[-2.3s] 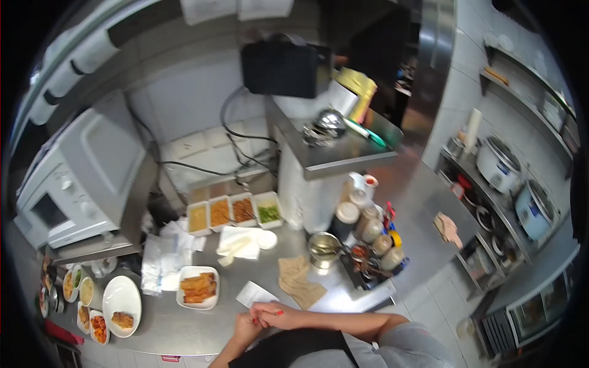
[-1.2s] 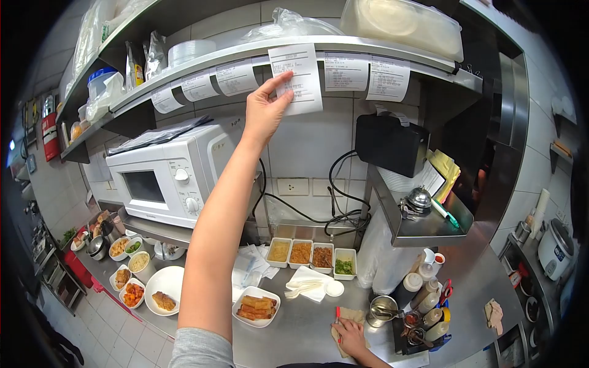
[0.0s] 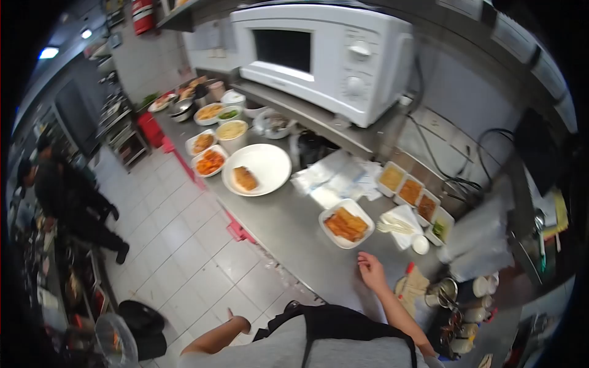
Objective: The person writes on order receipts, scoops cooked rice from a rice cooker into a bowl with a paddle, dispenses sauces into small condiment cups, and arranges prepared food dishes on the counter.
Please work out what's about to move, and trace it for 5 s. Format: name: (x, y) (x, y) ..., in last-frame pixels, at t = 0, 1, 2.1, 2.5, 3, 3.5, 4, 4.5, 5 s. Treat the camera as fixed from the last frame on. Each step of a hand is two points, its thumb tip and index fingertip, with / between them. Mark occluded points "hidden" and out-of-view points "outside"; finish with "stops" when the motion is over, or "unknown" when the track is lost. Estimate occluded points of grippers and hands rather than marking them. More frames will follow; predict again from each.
square white dish of spring rolls: (346, 224) (438, 317) (498, 317) stops
small white sauce cup: hidden hidden (476, 288) (476, 288) (476, 288) (476, 288) (476, 288) (494, 303) (491, 308)
large squeeze bottle of red sauce: hidden hidden (499, 247) (499, 247) (499, 247) (499, 247) (499, 247) (499, 247) (521, 256)
left hand: (261, 329)/(262, 324) (359, 272)/(364, 267) (409, 318)/(416, 305) (417, 318)/(423, 305) (421, 318)/(427, 306) (416, 317)/(424, 305) (415, 317)/(421, 304) (411, 319)/(417, 307) (412, 320)/(418, 307)
right hand: (362, 264)/(361, 254) (444, 344)/(445, 327) (495, 319)/(491, 319) (476, 304)/(476, 302) (517, 325)/(517, 327) (515, 319)/(519, 320) (479, 288)/(480, 289) (494, 307)/(492, 310) (512, 277)/(515, 273)

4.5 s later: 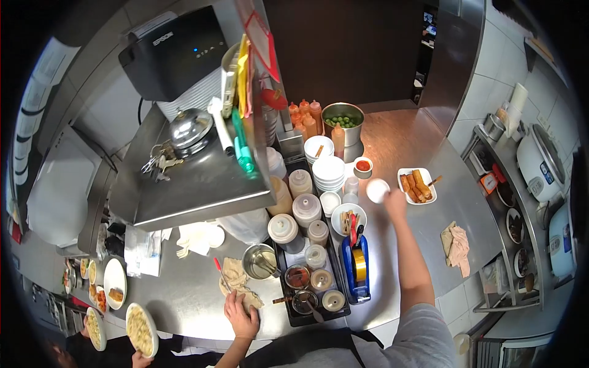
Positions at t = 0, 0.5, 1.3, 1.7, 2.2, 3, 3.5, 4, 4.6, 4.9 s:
small white sauce cup: (377, 190) (381, 198) (386, 211) stops
large squeeze bottle of red sauce: (275, 164) (294, 148) (358, 99) (419, 242) (400, 256) (405, 257) (406, 240) (319, 129) (275, 168) (275, 168)
right hand: (385, 193)/(387, 196) (326, 171)/(331, 160) (377, 96)/(388, 82) (422, 227)/(421, 219) (400, 240)/(390, 248) (404, 239)/(394, 248) (409, 230)/(395, 230) (308, 144)/(322, 114) (395, 175)/(396, 170) (419, 205)/(422, 202)

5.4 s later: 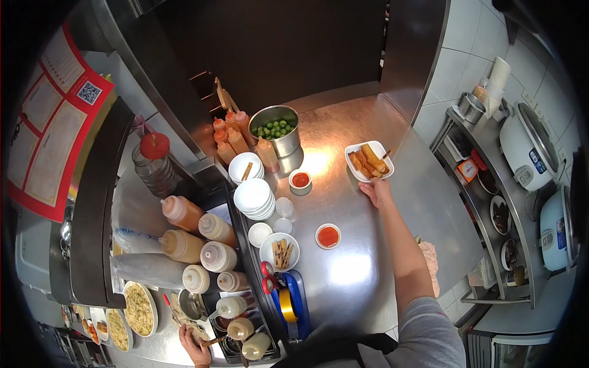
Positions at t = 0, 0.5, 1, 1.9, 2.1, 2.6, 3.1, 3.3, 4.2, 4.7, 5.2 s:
small white sauce cup: (328, 236) (323, 240) (338, 185) (343, 185) stops
wooden clothespin: (247, 171) (247, 171) (247, 171) (269, 231) hidden hidden hidden hidden hidden hidden hidden
small white sauce cup: hidden hidden hidden hidden hidden hidden hidden (255, 236) (320, 212) (327, 212) (327, 212)
small white sauce cup: (260, 235) (260, 235) (260, 235) (260, 235) (260, 235) (258, 234) (256, 234) (255, 233) (321, 209) (335, 244) (339, 246)
right hand: (370, 177)/(373, 171) (329, 253)/(317, 228) (338, 196)/(336, 172) (256, 224)/(263, 216) (262, 241)/(265, 222) (262, 250)/(259, 241) (252, 230)/(253, 226) (251, 239)/(252, 229) (317, 223)/(322, 197) (330, 257)/(343, 228) (242, 299)/(224, 276)

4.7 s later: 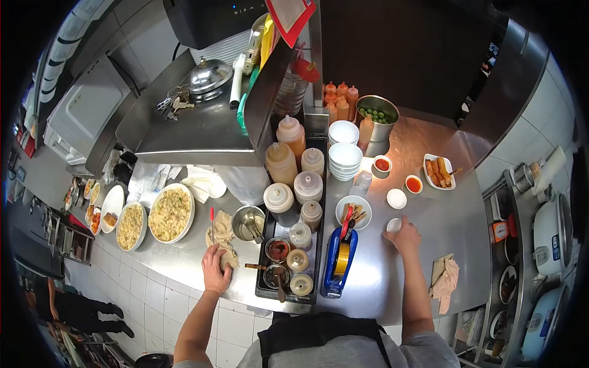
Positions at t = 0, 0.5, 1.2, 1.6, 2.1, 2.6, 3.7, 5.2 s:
small squeeze bottle of brown sauce: (311, 214) (311, 213) (470, 144) (416, 215) (418, 209) (416, 211) (419, 233) (321, 201)
left hand: (228, 265)/(224, 252) (226, 267)/(223, 254) (227, 268)/(223, 255) (227, 268)/(224, 254) (227, 267)/(224, 254) (227, 267)/(225, 254) (227, 267)/(223, 254) (192, 284)/(186, 272)
right hand: (387, 234)/(406, 215) (319, 231)/(316, 202) (447, 156)/(463, 133) (421, 229)/(425, 211) (428, 212)/(425, 208) (423, 221)/(423, 210) (430, 234)/(426, 229) (308, 214)/(314, 201)

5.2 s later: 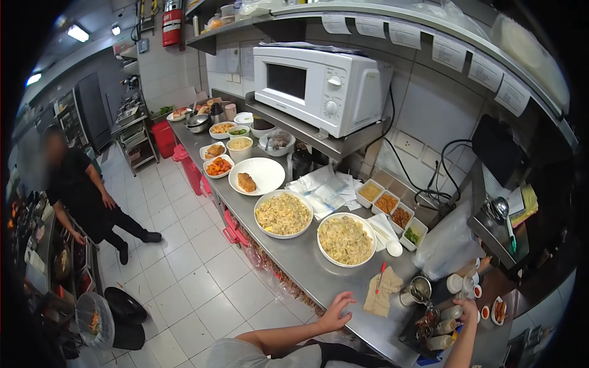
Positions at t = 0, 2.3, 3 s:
square white dish of sweet and sour pork: (218, 167) (314, 279) (350, 292)
left hand: (350, 312)/(355, 300) (283, 278)/(288, 277) (314, 266)/(319, 268)
right hand: (456, 300)/(459, 295) (375, 298)/(376, 299) (358, 314)/(356, 309)

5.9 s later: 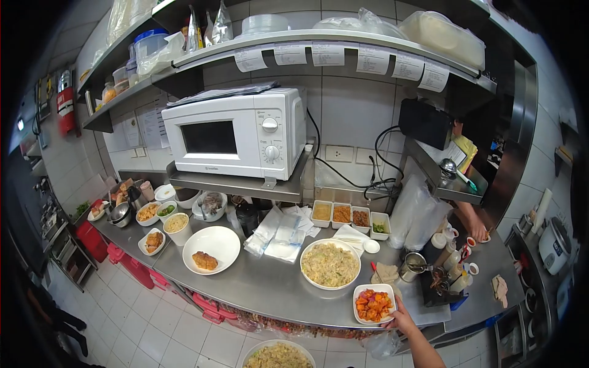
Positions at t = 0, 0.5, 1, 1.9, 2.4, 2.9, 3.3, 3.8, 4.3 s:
square white dish of sweet and sour pork: hidden hidden (374, 310) (485, 329) (504, 323) (516, 284) (511, 271) stops
large white bowl of fried rice: hidden hidden (286, 366) (435, 353) (476, 333) (503, 310) (501, 303) (504, 282) (502, 279)
pink and tan cleaning cloth: (500, 290) (500, 290) (500, 290) (500, 290) (500, 290) (500, 290) (499, 287) (514, 308) (518, 294)

